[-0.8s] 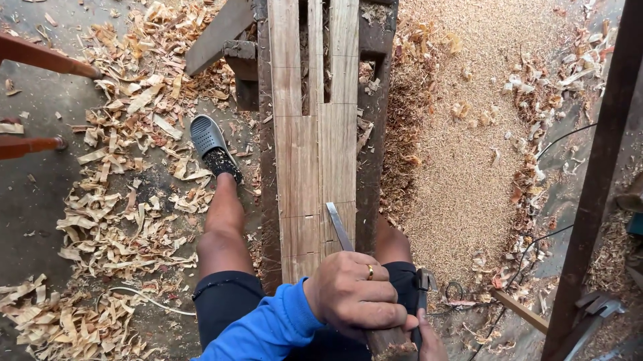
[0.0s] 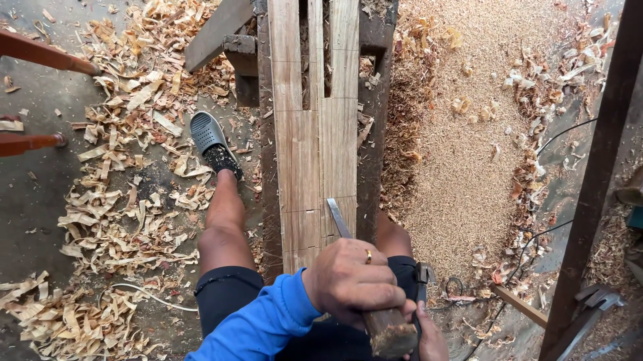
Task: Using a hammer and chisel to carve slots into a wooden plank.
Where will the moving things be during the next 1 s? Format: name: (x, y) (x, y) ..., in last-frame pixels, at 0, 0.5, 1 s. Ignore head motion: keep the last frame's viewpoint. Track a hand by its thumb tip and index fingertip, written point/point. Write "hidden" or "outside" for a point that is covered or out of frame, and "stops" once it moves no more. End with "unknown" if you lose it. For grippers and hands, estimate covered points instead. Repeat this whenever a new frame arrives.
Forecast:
wooden-handled chisel: (362, 276) (355, 213) (346, 163)
black claw hammer: (420, 301) (500, 267) (454, 296)
left hand: (403, 318)/(395, 300) (385, 217)/(376, 198) (368, 178)/(361, 166)
right hand: (424, 304)/(403, 315) (489, 315)/(469, 296) (451, 351)/(464, 320)

